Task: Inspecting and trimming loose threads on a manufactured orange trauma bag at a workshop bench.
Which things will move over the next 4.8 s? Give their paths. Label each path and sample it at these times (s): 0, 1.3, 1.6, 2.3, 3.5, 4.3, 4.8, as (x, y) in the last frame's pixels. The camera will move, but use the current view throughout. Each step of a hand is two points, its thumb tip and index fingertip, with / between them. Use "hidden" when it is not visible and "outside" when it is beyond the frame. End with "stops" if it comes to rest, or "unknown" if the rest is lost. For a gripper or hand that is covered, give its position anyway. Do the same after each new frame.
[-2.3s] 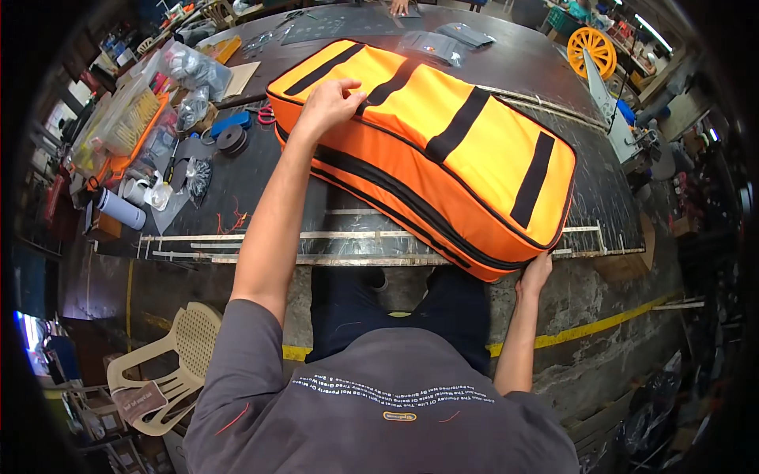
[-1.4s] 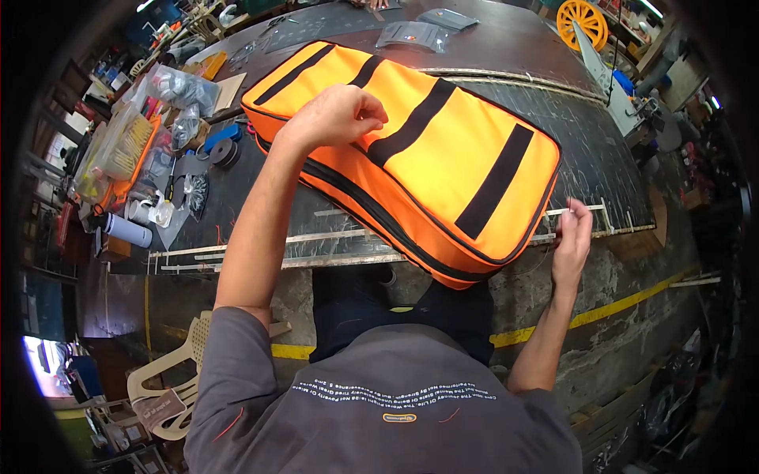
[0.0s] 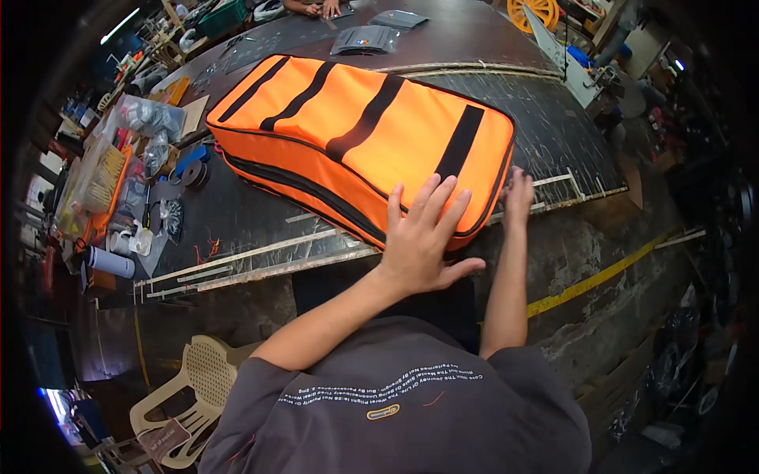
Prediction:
orange trauma bag with black straps: (362, 148) (232, 204) (206, 195) (235, 104) (196, 26) (190, 40) (188, 35)
left hand: (474, 255)/(461, 192) (92, 238)/(113, 250) (77, 217)/(93, 231) (101, 90)/(94, 87) outside (123, 10)/(122, 3) (123, 10)/(121, 6)
right hand: (517, 166)/(511, 166) (375, 189)/(372, 164) (332, 87)/(332, 77) (296, 217)/(300, 196) outside (485, 195)/(491, 190) (426, 56)/(436, 38)

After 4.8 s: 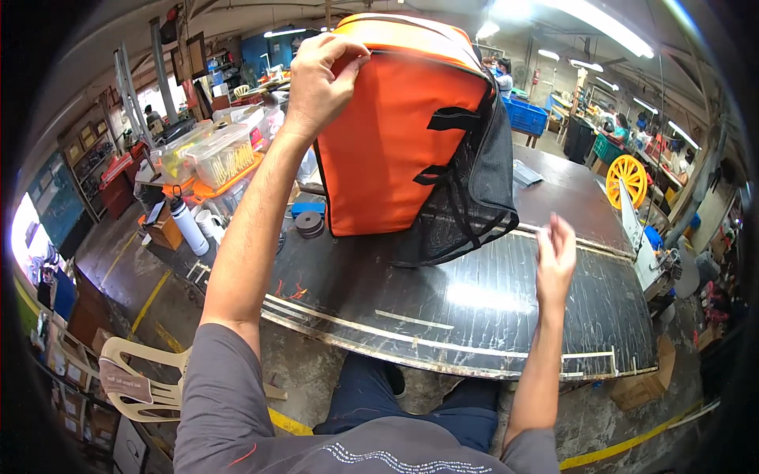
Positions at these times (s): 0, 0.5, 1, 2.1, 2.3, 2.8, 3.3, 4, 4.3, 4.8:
orange trauma bag with black straps: (403, 130) (392, 128) (393, 127) (396, 131) (398, 132) (441, 138) (488, 185) (501, 259) (506, 268) (516, 279)
small black thread snips: hidden (420, 72) (401, 72) (401, 83) (403, 81) (550, 103) (560, 227) (548, 318) (502, 254) (554, 290)
left hand: (363, 58)/(363, 53) (364, 70)/(364, 67) (365, 76)/(364, 75) (366, 74)/(366, 69) (344, 54)/(354, 57) (315, 166)/(320, 167) (345, 234)/(352, 237) (394, 249)/(411, 260) (423, 284)/(447, 280) (462, 314)/(455, 291)
right hand: (544, 233)/(555, 219) (415, 78)/(424, 64) (408, 78)/(408, 64) (398, 84)/(398, 70) (398, 89)/(407, 66) (533, 98)/(546, 95) (610, 213)/(616, 202) (536, 301)/(541, 313) (464, 250)/(500, 257) (528, 248)/(549, 283)

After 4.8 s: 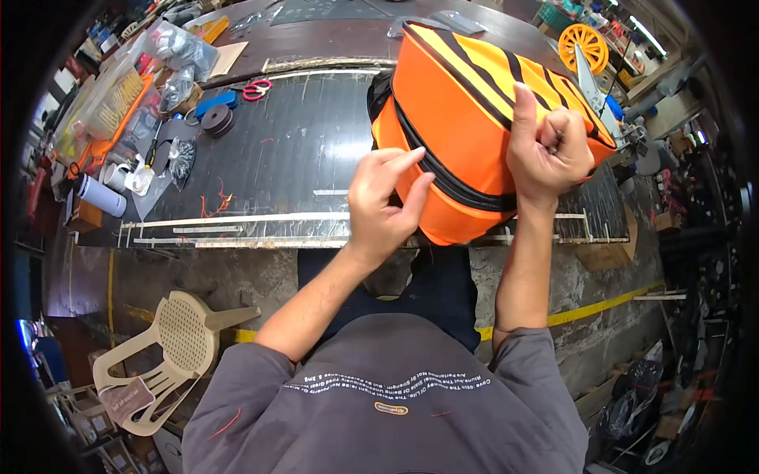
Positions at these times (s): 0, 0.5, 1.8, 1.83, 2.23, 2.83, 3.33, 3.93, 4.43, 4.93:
small black thread snips: (548, 145) (440, 167) (422, 227) (421, 227) (422, 226) (418, 216) (420, 218) (418, 215) (425, 194) (433, 169)
left hand: (421, 176)/(408, 148) (393, 188)/(392, 182) (399, 202)/(400, 204) (399, 203)/(400, 204) (398, 202)/(399, 202) (401, 206)/(402, 205) (398, 204)/(399, 204) (400, 203)/(401, 201) (373, 196)/(376, 205) (372, 176)/(380, 179)
right hand: (508, 87)/(540, 134) (420, 134)/(447, 162) (417, 223)/(423, 217) (416, 223)/(422, 217) (417, 223)/(423, 216) (419, 220)/(424, 214) (420, 220)/(426, 214) (420, 217)/(425, 213) (422, 221)/(425, 209) (427, 160)/(450, 171)

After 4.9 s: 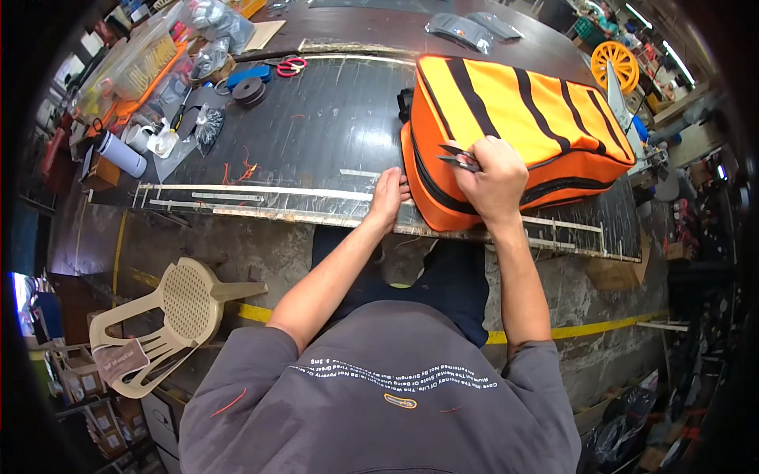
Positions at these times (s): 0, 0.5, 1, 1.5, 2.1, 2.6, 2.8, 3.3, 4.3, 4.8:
orange trauma bag with black straps: (504, 136) (583, 145) (556, 147) (529, 147) (531, 147) (529, 142) (529, 141) (528, 141) (532, 135) (531, 123)
small black thread snips: (460, 159) (496, 160) (532, 162) (566, 165) (591, 188) (565, 167) (568, 182) (555, 175) (553, 184) (555, 197)
left hand: (396, 163)/(403, 167) (507, 68)/(488, 100) (499, 155)/(473, 159) (488, 173)/(481, 109) (501, 139)/(503, 122) (518, 130)/(511, 120) (502, 126)/(493, 125) (489, 168)/(507, 142) (471, 192)/(498, 178) (470, 200)/(494, 184)
right hand: (455, 149)/(477, 162) (652, 273)/(633, 285) (556, 231)/(586, 237) (555, 160)/(555, 173) (580, 179)/(585, 174) (549, 156)/(558, 168) (553, 171)/(557, 183) (548, 170)/(553, 171) (549, 178)/(547, 167) (549, 190)/(546, 175)

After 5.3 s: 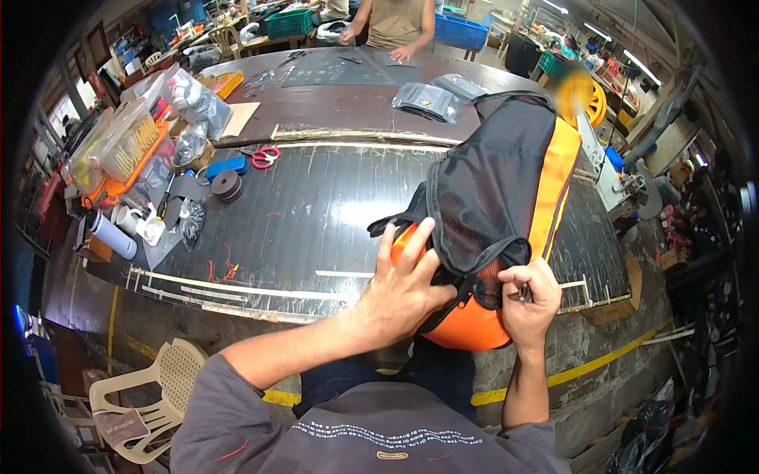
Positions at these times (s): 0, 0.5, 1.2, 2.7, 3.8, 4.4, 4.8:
orange trauma bag with black straps: (489, 219) (478, 226) (509, 247) (407, 206) (502, 193) (484, 176) (461, 168)
small black thread snips: (519, 294) hidden hidden (515, 228) (524, 330) stops
left hand: (435, 303)/(448, 291) (395, 338)/(410, 328) (459, 310)/(494, 283) (378, 273)/(357, 266) (465, 237)/(489, 164) (431, 234)/(397, 147) (409, 233)/(339, 165)
right hand: (511, 282)/(504, 274) (507, 295)/(507, 294) (551, 285)/(561, 282) (506, 223)/(520, 222) (485, 240)/(550, 224) (445, 233)/(501, 207) (436, 218)/(479, 209)

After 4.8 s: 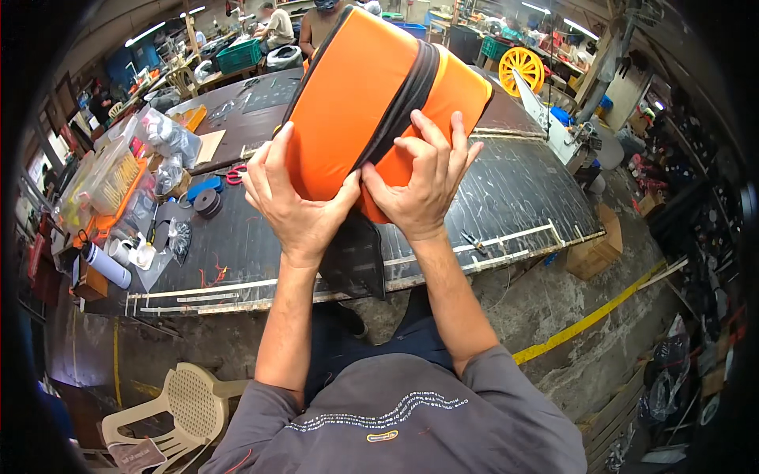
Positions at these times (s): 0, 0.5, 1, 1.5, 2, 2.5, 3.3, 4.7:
orange trauma bag with black straps: (379, 116) (365, 131) (363, 144) (366, 155) (365, 173) (339, 195) (281, 213) (278, 201)
left hand: (354, 175)/(293, 124) (354, 197)/(298, 155) (352, 176)/(281, 113) (358, 210)/(306, 127) (356, 219)/(305, 152) (328, 293)/(285, 248) (250, 310)/(194, 289) (234, 229)/(242, 238)
right hand: (376, 164)/(402, 142) (410, 147)/(432, 93) (382, 158)/(392, 96) (407, 161)/(407, 115) (397, 199)/(392, 158) (385, 193)/(383, 170) (308, 138)/(314, 133) (369, 244)/(365, 226)

